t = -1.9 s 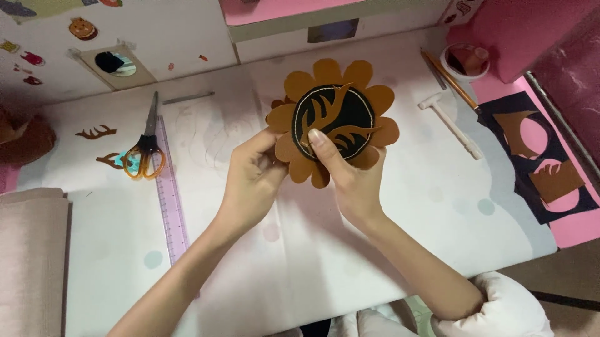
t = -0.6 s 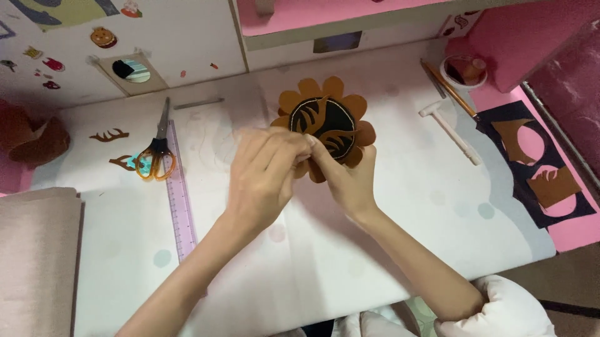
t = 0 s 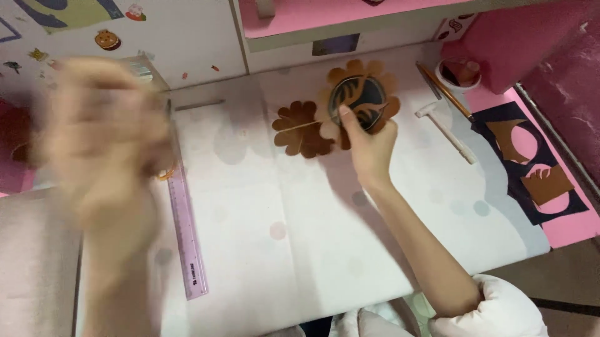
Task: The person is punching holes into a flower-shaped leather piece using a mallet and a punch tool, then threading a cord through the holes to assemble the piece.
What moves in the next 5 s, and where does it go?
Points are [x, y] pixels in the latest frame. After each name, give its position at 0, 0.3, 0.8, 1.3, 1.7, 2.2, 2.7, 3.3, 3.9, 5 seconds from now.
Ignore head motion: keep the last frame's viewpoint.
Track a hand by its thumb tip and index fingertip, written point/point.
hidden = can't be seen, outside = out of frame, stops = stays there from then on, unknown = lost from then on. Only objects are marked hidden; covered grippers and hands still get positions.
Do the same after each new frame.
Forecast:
brown leather flower with black antler-patterned center: [358, 104] [364, 100] [322, 130] [369, 98] [331, 120] [336, 116] [341, 112] [292, 152] [311, 134] [301, 173]
thin beige thread with needle: [281, 130] [179, 141] [278, 152] [195, 87] [285, 143] [231, 132] [139, 117] [227, 181] stops
left hand: [131, 97]/[144, 102] [1, 140]/[59, 143] [302, 146]/[306, 149] outside [269, 141]/[271, 116] [219, 114]/[219, 106] [18, 158]/outside [221, 145]/[215, 132] [324, 205]/[316, 221] [267, 150]/[273, 149]
right hand: [343, 106]/[348, 115] [350, 103]/[356, 118] [311, 130]/[321, 137] [353, 101]/[355, 120] [319, 124]/[327, 148] [323, 121]/[330, 141] [328, 117]/[329, 129] [292, 154]/[304, 168] [308, 134]/[320, 139] [447, 138]/[460, 127]

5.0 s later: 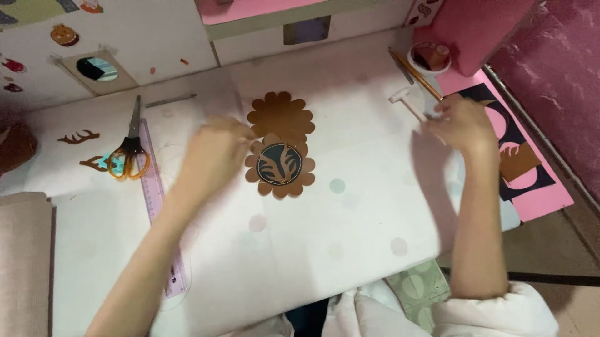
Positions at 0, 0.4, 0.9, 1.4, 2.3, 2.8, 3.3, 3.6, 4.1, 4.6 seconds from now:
small white mallet: [417, 113] [417, 113] [417, 113] [427, 119] [385, 108] [318, 103] [297, 128] [294, 127] stops
slim metal punch tool: [172, 100] [172, 100] [172, 100] [172, 100] [172, 124] [178, 113] [271, 150] [267, 156] stops
left hand: [243, 143]/[250, 142] [284, 171]/[286, 166] [284, 170]/[286, 163] [199, 157]/[209, 154] [153, 131]/[162, 135] [184, 122]/[189, 114] [277, 156]/[279, 153] [267, 161]/[271, 160] stops
right hand: [422, 123]/[434, 111] [429, 137]/[438, 127] [436, 94]/[447, 87] [417, 124]/[441, 110] [398, 127]/[387, 134] [328, 123]/[322, 135] [300, 188]/[312, 165] stops

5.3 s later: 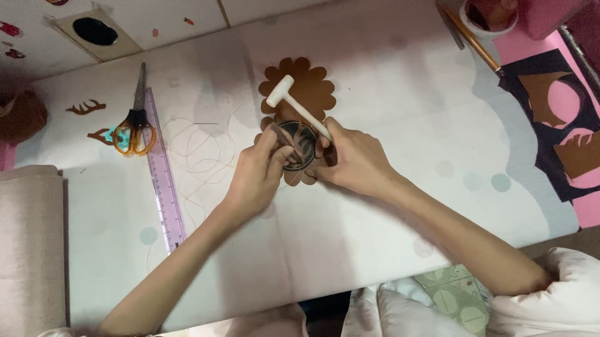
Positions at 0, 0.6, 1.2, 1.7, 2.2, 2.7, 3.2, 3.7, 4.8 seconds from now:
small white mallet: [302, 111] [337, 87] [343, 110] [425, 62] [400, 73] [381, 95] [355, 129] [358, 139] [360, 128]
slim metal punch tool: [285, 141] [291, 144] [295, 144] [299, 146] [298, 147] [301, 148] [299, 146] [301, 144] [298, 150]
left hand: [289, 147]/[291, 147] [294, 149]/[291, 154] [291, 154]/[293, 158] [294, 158]/[296, 152] [292, 157]/[293, 150] [296, 158]/[292, 160] [297, 160]/[296, 157] stops
right hand: [317, 174]/[326, 150] [353, 106]/[348, 130] [381, 146]/[403, 163] [432, 155]/[414, 147] [431, 154]/[433, 157] [427, 154]/[438, 163] [402, 162]/[419, 159] [401, 166]/[422, 164] [408, 158]/[427, 161]

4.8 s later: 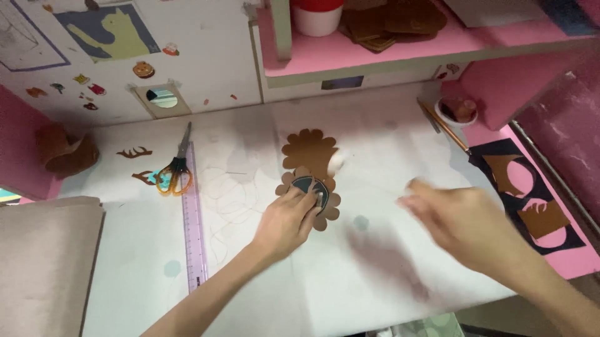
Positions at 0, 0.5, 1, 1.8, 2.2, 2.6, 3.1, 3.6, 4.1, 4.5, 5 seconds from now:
brown leather flower with black antler-patterned center: [309, 196] [309, 196] [309, 196] [309, 196] [309, 196] [309, 196] [309, 196] [309, 196] [311, 195] [296, 189] [316, 196]
small white mallet: [370, 183] [364, 191] [365, 192] [365, 194] [365, 195] [359, 212] [363, 198] [367, 189] [417, 156] [437, 171] [413, 183]
slim metal punch tool: [318, 198] [318, 195] [319, 196] [321, 195] [320, 196] [320, 197] [319, 198] [318, 197] [309, 189] [278, 166] [307, 187]
left hand: [313, 208]/[314, 206] [314, 207]/[312, 210] [315, 207]/[313, 209] [317, 205]/[316, 204] [316, 207]/[313, 208] [312, 208]/[318, 198] [317, 206]/[314, 207] [315, 208]/[315, 204] [310, 198]/[307, 201] [286, 171]/[288, 180] [309, 193]/[310, 199]
right hand: [408, 207]/[422, 211] [407, 209]/[420, 214] [405, 214]/[411, 223] [413, 220]/[414, 215] [405, 211]/[411, 211] [390, 224]/[404, 226] [398, 211]/[410, 210] [412, 212]/[418, 213] [438, 185]/[453, 201] [458, 193]/[467, 219] [441, 202]/[431, 216]

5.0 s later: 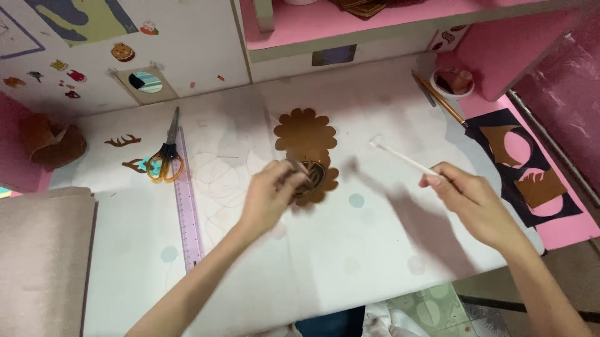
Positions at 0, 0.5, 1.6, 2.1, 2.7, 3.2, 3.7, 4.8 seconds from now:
small white mallet: [405, 159] [349, 191] [367, 200] [355, 186] [368, 177] [368, 159] [413, 132] [357, 183]
slim metal punch tool: [298, 168] [319, 184] stops
left hand: [301, 175]/[301, 181] [306, 197]/[313, 194] [307, 192]/[305, 198] [308, 192]/[309, 187] [308, 193]/[307, 193] [309, 192]/[310, 189] [308, 193]/[308, 194] [308, 194]/[307, 199]
right hand: [434, 177]/[424, 193] [387, 197]/[389, 193] [414, 187]/[408, 186] [408, 196]/[404, 196] [423, 184]/[422, 176] [418, 177]/[419, 176] [450, 167]/[442, 162] [405, 191]/[408, 184]

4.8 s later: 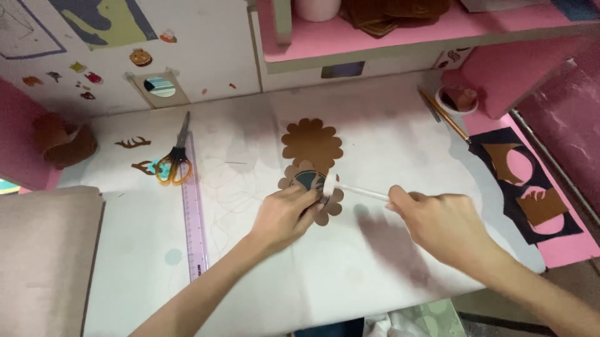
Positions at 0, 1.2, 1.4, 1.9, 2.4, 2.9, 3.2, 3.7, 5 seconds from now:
small white mallet: [362, 192] [367, 216] [406, 151] [411, 153] [390, 170] [362, 193] [377, 178] [366, 194] [421, 140]
left hand: [314, 201]/[313, 205] [318, 201]/[306, 216] [318, 202]/[313, 208] [317, 202]/[304, 212] [315, 202]/[306, 210] [310, 204]/[309, 217] [318, 204]/[310, 210] stops
right hand: [408, 202]/[412, 195] [405, 214]/[406, 210] [418, 202]/[415, 193] [447, 192]/[445, 190] [428, 192]/[443, 190] [405, 198]/[412, 195] [421, 191]/[418, 215] [412, 205]/[417, 204] [448, 183]/[451, 185]

